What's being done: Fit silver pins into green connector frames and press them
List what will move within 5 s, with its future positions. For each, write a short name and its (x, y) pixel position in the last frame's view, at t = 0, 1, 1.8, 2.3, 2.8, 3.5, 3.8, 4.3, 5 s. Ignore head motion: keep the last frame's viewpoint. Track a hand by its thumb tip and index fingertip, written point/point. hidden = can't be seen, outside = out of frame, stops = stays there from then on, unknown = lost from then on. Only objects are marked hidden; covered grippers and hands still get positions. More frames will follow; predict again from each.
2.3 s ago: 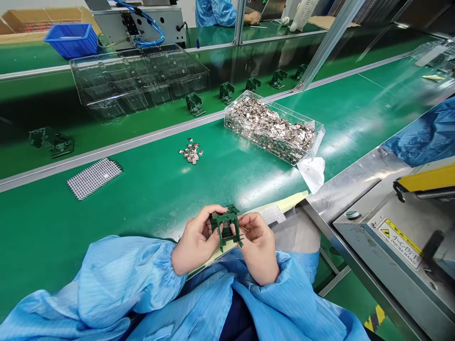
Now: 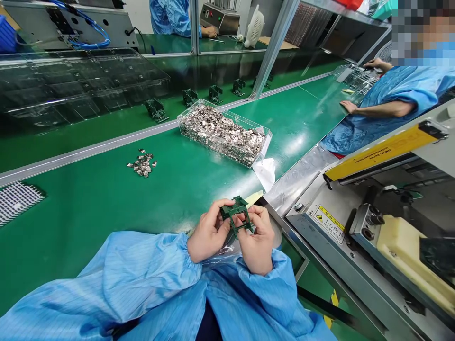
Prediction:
green connector frame: (237, 215) hidden outside outside outside hidden hidden hidden hidden
green connector frame: (439, 258) (439, 258) (291, 227) (293, 234) (251, 189) (208, 178) (207, 179) (210, 181) (141, 109)
white wiping cloth: (265, 172) (265, 172) (265, 172) (265, 172) (265, 172) (211, 193) (209, 197) (257, 174) (268, 165)
left hand: (232, 219)/(233, 205) (391, 268)/(421, 243) (308, 240)/(309, 218) (302, 251)/(307, 227) (255, 204)/(254, 178) (208, 191)/(208, 168) (208, 190)/(208, 169) (210, 196)/(209, 171) (146, 111)/(122, 100)
right hand: (238, 217)/(237, 220) outside outside unknown

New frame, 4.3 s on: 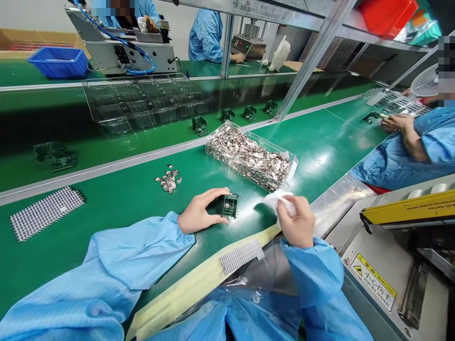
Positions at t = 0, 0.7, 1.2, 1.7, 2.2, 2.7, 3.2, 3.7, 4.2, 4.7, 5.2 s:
green connector frame: (230, 206) (173, 129) (187, 127) stops
green connector frame: (61, 158) (61, 158) (50, 153) (122, 222) (125, 230) (184, 229) (194, 238) (201, 246) (200, 249) (198, 248) (197, 255)
white wiping cloth: (279, 203) (293, 197) stops
small silver pins: hidden hidden hidden (191, 195) (197, 205) (186, 251) (221, 242) hidden hidden hidden hidden
left hand: (230, 224)/(230, 196) (176, 130)/(158, 120) (74, 148)/(68, 140) (151, 225)/(143, 200) (142, 237)/(139, 208) (201, 247)/(185, 221) (203, 254)/(190, 225) (203, 264)/(195, 234) (196, 254)/(193, 236) (198, 253)/(194, 236) (196, 254)/(196, 240)
right hand: (281, 201)/(280, 200) (287, 207)/(286, 197) (170, 187)/(169, 177) (193, 192)/(187, 195) (190, 206)/(197, 204) (191, 259)/(180, 256) (229, 247)/(228, 245) (205, 246)/(204, 248) (206, 247)/(205, 248) (203, 251)/(203, 251) (200, 256)/(206, 255)

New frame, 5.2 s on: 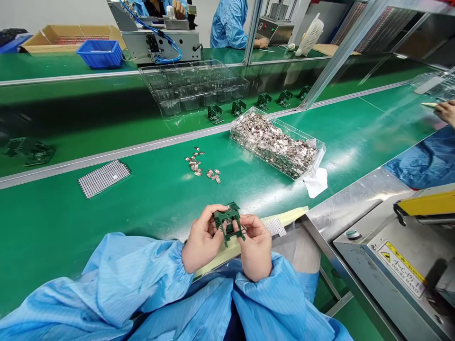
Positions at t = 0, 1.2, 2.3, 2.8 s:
green connector frame: (229, 223) (278, 217) (286, 225) (303, 247)
left hand: (228, 221)/(227, 211) (277, 221)/(275, 205) (277, 230)/(281, 216) (294, 247)/(299, 231)
right hand: (232, 223)/(236, 224) (274, 235)/(265, 240) (289, 228)/(285, 231) (308, 259)/(325, 228)

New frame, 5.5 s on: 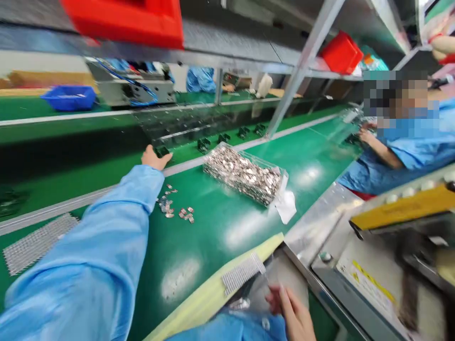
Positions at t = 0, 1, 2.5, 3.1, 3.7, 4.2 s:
green connector frame: (161, 152) (181, 146) stops
green connector frame: (7, 202) (7, 202) (45, 184) (148, 246) (200, 249) (229, 269)
small silver pins: hidden hidden hidden (194, 217) (230, 265) hidden
left hand: (175, 145)/(168, 150) (244, 274)/(268, 272) (51, 186)/(37, 176) (143, 271)/(133, 219) (208, 271)/(198, 238) (232, 284)/(227, 254)
right hand: (276, 285)/(263, 289) (273, 271)/(260, 280) (243, 248)/(247, 251) (195, 218)/(197, 220) (234, 265)/(228, 262) (235, 269)/(239, 267)

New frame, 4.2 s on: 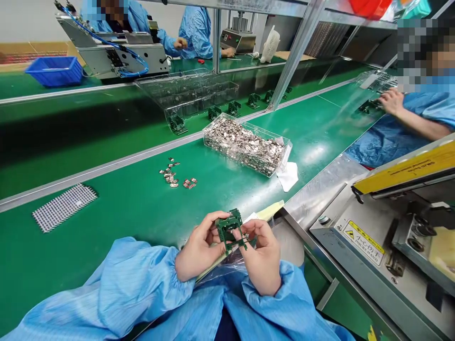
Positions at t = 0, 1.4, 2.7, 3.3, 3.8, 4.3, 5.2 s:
green connector frame: (232, 230) (231, 242) (244, 260) (262, 215) (265, 221) (257, 215) (261, 229)
left hand: (235, 242)/(230, 218) (230, 241)/(230, 226) (240, 262)/(244, 246) (265, 219)/(256, 205) (259, 222)/(260, 206) (260, 217)/(253, 205) (258, 231)/(259, 215)
right hand: (238, 230)/(242, 229) (234, 241)/(247, 248) (248, 260)/(258, 266) (252, 235)/(246, 245) (251, 240)/(248, 258) (263, 243)/(258, 245) (268, 231)/(273, 227)

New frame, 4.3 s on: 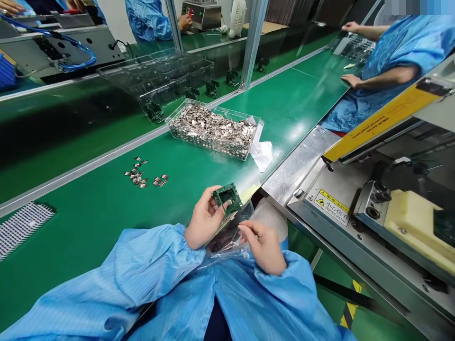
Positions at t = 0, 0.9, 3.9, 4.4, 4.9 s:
green connector frame: (446, 227) (446, 227) (74, 128) (71, 129) (71, 129)
green connector frame: (227, 200) (231, 213) hidden hidden hidden
green connector frame: hidden hidden outside outside (105, 208)
left hand: (230, 202)/(224, 190) (229, 216)/(230, 200) (106, 134)/(80, 124) outside (110, 209)/(109, 189)
right hand: (240, 225)/(236, 228) (237, 214)/(243, 209) (239, 190)/(238, 183) (167, 173)/(170, 174) (169, 186)/(170, 191)

